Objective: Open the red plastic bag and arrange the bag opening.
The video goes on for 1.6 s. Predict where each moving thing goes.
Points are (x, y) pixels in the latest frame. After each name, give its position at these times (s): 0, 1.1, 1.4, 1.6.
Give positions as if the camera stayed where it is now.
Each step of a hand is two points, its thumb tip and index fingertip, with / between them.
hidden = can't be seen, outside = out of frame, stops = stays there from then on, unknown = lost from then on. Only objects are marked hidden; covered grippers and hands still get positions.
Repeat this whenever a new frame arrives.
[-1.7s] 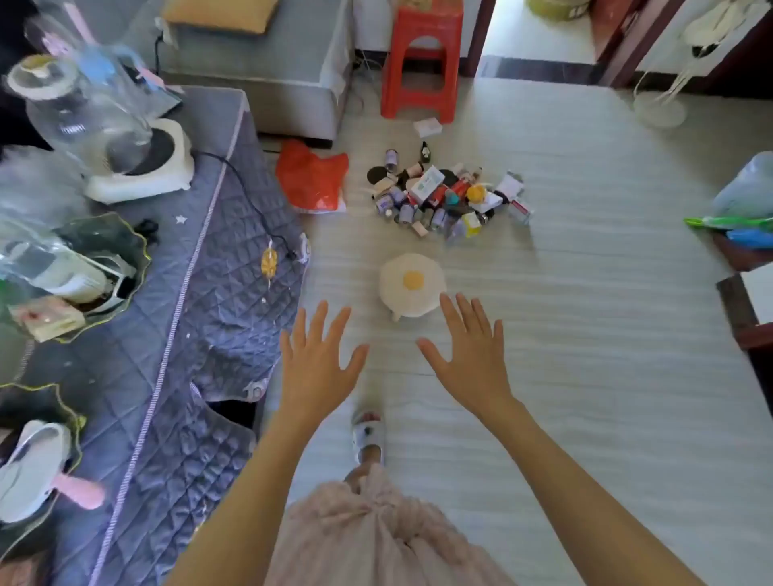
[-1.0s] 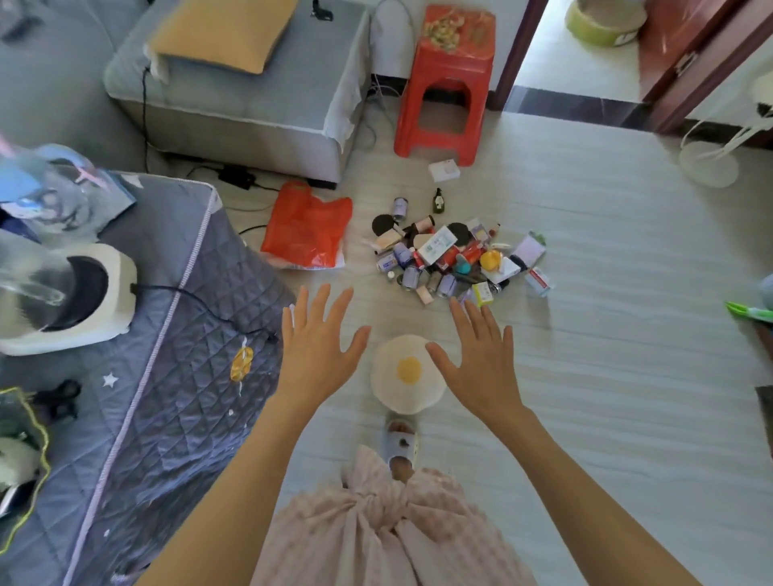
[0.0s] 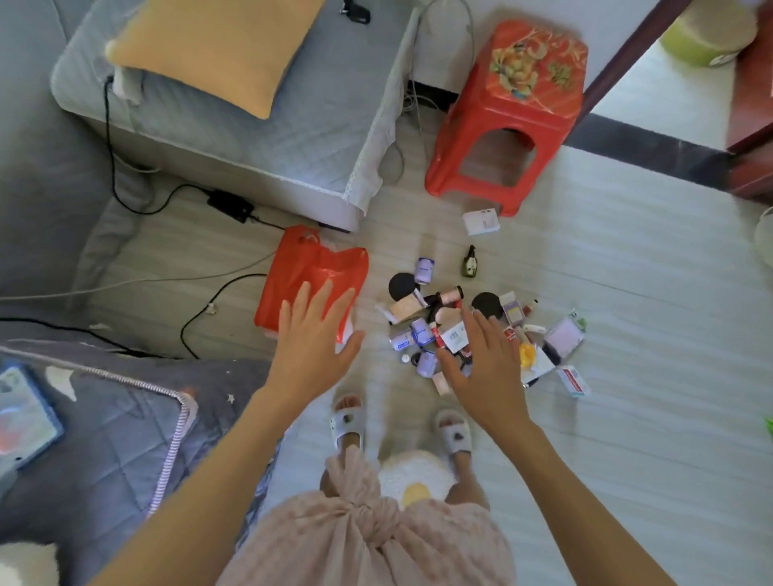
left hand: (361, 329)/(348, 288) (367, 300)/(362, 277) (379, 322)/(374, 296) (381, 341)/(381, 317)
right hand: (443, 346)/(464, 309) (383, 303)/(385, 280) (396, 324)/(398, 291) (403, 337)/(406, 311)

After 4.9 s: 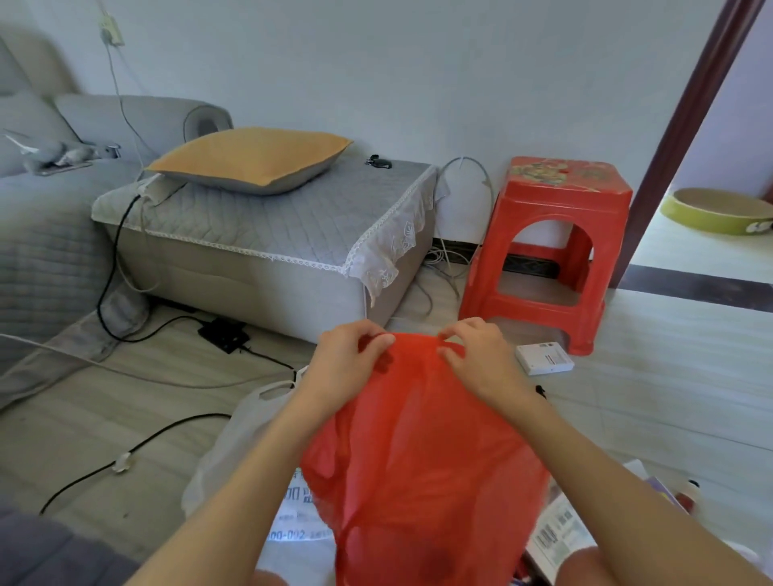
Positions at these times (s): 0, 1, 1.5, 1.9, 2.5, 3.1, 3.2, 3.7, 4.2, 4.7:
red plastic bag: (425, 465) (402, 459) (407, 440) (410, 447) (376, 415) (352, 464) (360, 464) (387, 400) (394, 431) (395, 455)
left hand: (390, 335)/(392, 349) (346, 329)/(352, 335) (397, 353)/(398, 313) (404, 327)/(396, 333) (352, 303)/(340, 323) (349, 308)/(340, 338) (347, 309)/(344, 340) (389, 332)/(363, 361) (352, 311)/(342, 331) (393, 363)/(382, 297)
right hand: (439, 343)/(438, 332) (425, 336)/(418, 338) (429, 321)/(427, 325) (451, 313)/(446, 313) (421, 327)/(416, 311) (351, 362)/(422, 306) (363, 358)/(417, 312) (462, 312)/(462, 318) (454, 308)/(446, 318) (442, 319)/(432, 328)

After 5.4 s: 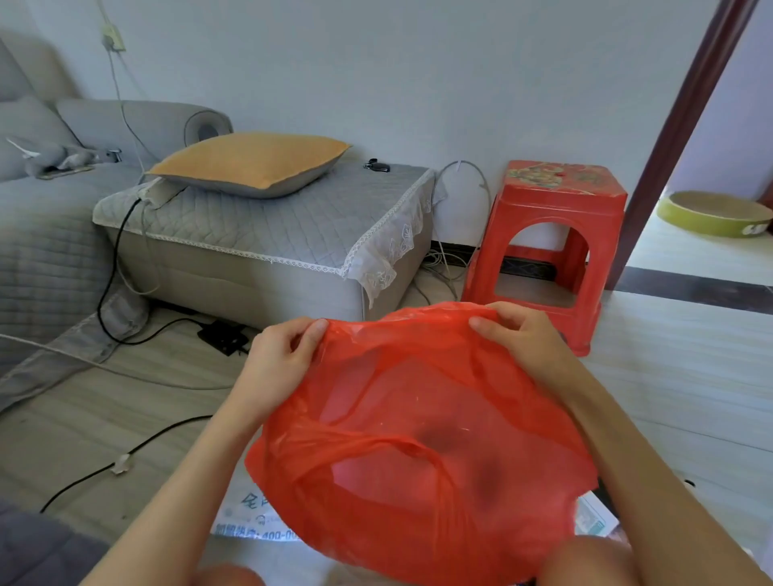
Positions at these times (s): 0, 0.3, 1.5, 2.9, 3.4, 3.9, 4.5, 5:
red plastic bag: (423, 441) (406, 422) (359, 429) (372, 446) (383, 438) (405, 425) (381, 456) (351, 422)
left hand: (332, 319)/(314, 357) (316, 337)/(331, 339) (328, 330)/(337, 335) (355, 336)/(342, 284) (321, 316)/(327, 314) (288, 337)/(299, 330) (350, 351)/(368, 345) (314, 321)/(314, 342)
right hand: (467, 320)/(463, 319) (478, 307)/(469, 331) (398, 332)/(418, 290) (419, 310)/(412, 321) (400, 338)/(418, 294) (475, 310)/(472, 312) (464, 335)/(463, 335) (367, 383)/(388, 325)

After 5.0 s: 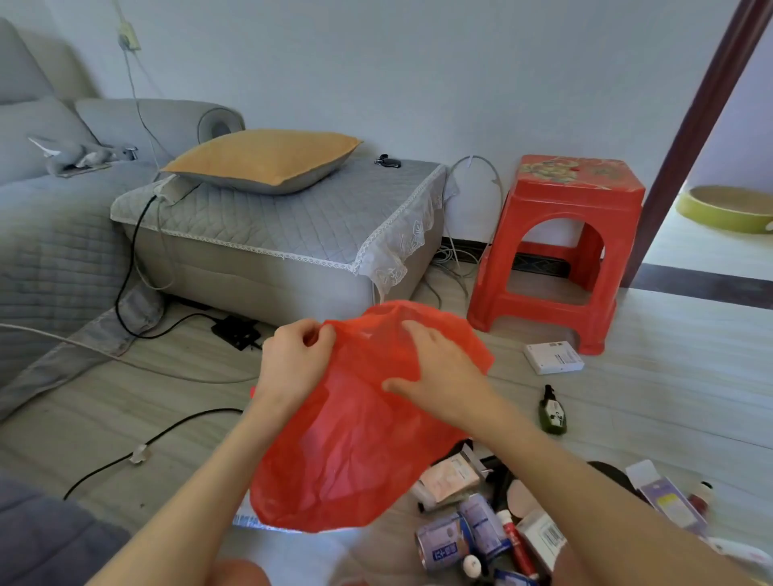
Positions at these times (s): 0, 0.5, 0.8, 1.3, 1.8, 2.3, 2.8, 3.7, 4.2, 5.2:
red plastic bag: (362, 417) (375, 405) (374, 435) (418, 426) (418, 416) (354, 444) (355, 437) (369, 438) (404, 455) (386, 471)
left hand: (327, 317)/(327, 338) (338, 334)/(316, 353) (333, 330)/(314, 358) (423, 373)/(425, 309) (384, 318)/(384, 323) (334, 305)/(336, 314) (324, 295)/(321, 315) (338, 311)/(335, 317) (359, 318)/(370, 309) (384, 358)/(392, 315)
right hand: (379, 378)/(400, 321) (426, 340)/(429, 273) (444, 306)/(439, 318) (439, 310)/(423, 316) (439, 322)/(439, 301) (378, 347)/(398, 335) (366, 352)/(389, 307) (416, 295)/(412, 305) (394, 309)/(403, 313) (422, 325)/(417, 317)

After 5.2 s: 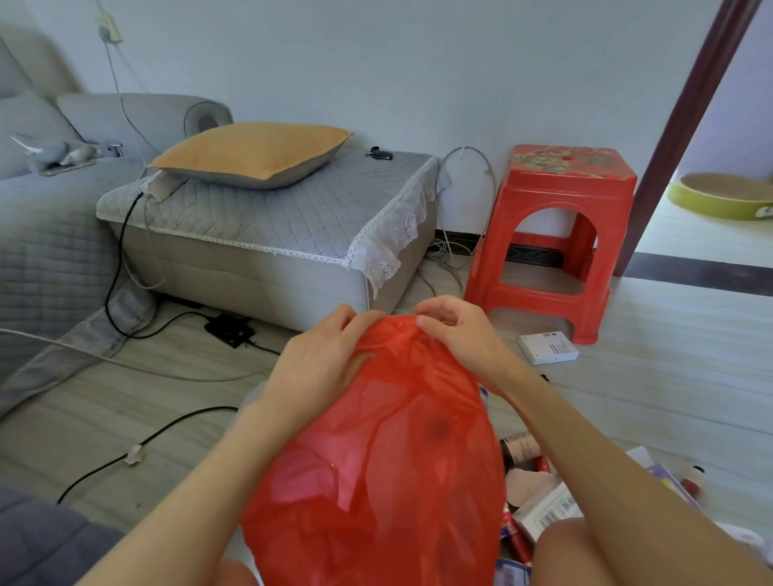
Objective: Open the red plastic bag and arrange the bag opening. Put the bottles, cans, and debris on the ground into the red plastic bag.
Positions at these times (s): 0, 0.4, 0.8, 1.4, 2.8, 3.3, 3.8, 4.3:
red plastic bag: (380, 465) (360, 423) (371, 450) (352, 432) (364, 395) (338, 402) (364, 394) (372, 388)
left hand: (376, 352)/(384, 309) (324, 318)/(330, 306) (359, 351)/(367, 286) (318, 326)/(314, 342) (313, 395)/(297, 377) (320, 406)/(331, 362) (331, 368)/(325, 366) (334, 391)/(326, 366)
right hand: (415, 318)/(410, 310) (424, 315)/(416, 312) (429, 304)/(413, 306) (403, 369)/(412, 344) (408, 360)/(421, 339) (401, 436)/(377, 415) (405, 416)/(389, 407) (428, 447)/(413, 423)

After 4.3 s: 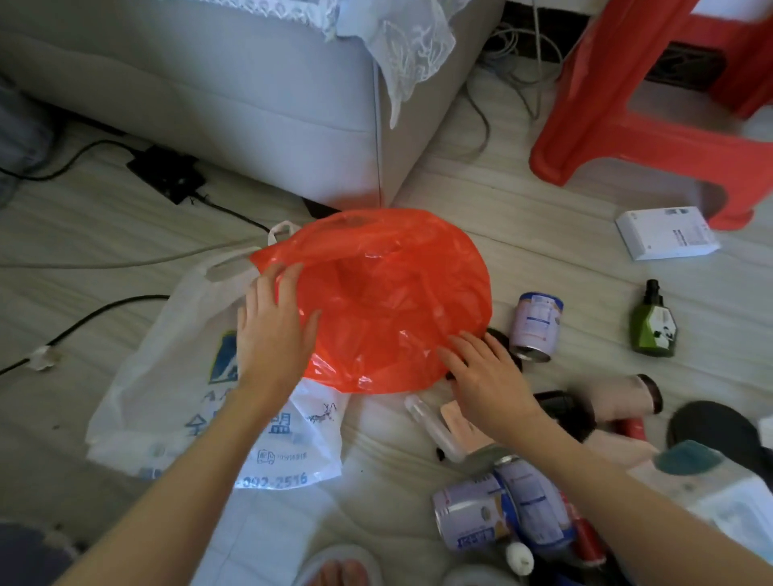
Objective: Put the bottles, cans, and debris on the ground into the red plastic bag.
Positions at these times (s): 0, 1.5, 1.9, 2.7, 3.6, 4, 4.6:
red plastic bag: (380, 300) (374, 283) stops
flat pink packet: (466, 426) (396, 297) (403, 298) stops
translucent pink tube: (434, 428) (363, 297) stops
cream tube with black cap: (480, 441) (480, 441) (480, 441) (431, 437) (352, 313) (340, 304) (335, 325)
lavender drink can: (535, 504) (535, 504) (535, 504) (536, 504) (417, 304) (392, 275) (373, 279)
lavender drink can: (475, 511) (475, 511) (475, 511) (475, 511) (475, 511) (475, 511) (399, 424)
thin black pen: hidden hidden hidden hidden (406, 345) (373, 310) (373, 310)
left hand: (313, 309)/(296, 264) (369, 299)/(367, 293) (448, 452)/(436, 422) (425, 441)/(418, 424) (340, 320)/(333, 322) (333, 328)/(321, 326) (406, 434)/(390, 401)
right hand: (465, 393)/(443, 356) (409, 291)/(404, 280) (495, 405)/(490, 396) (500, 477)/(512, 441) (409, 317)/(432, 282) (379, 284)/(409, 258) (443, 393)/(443, 368)

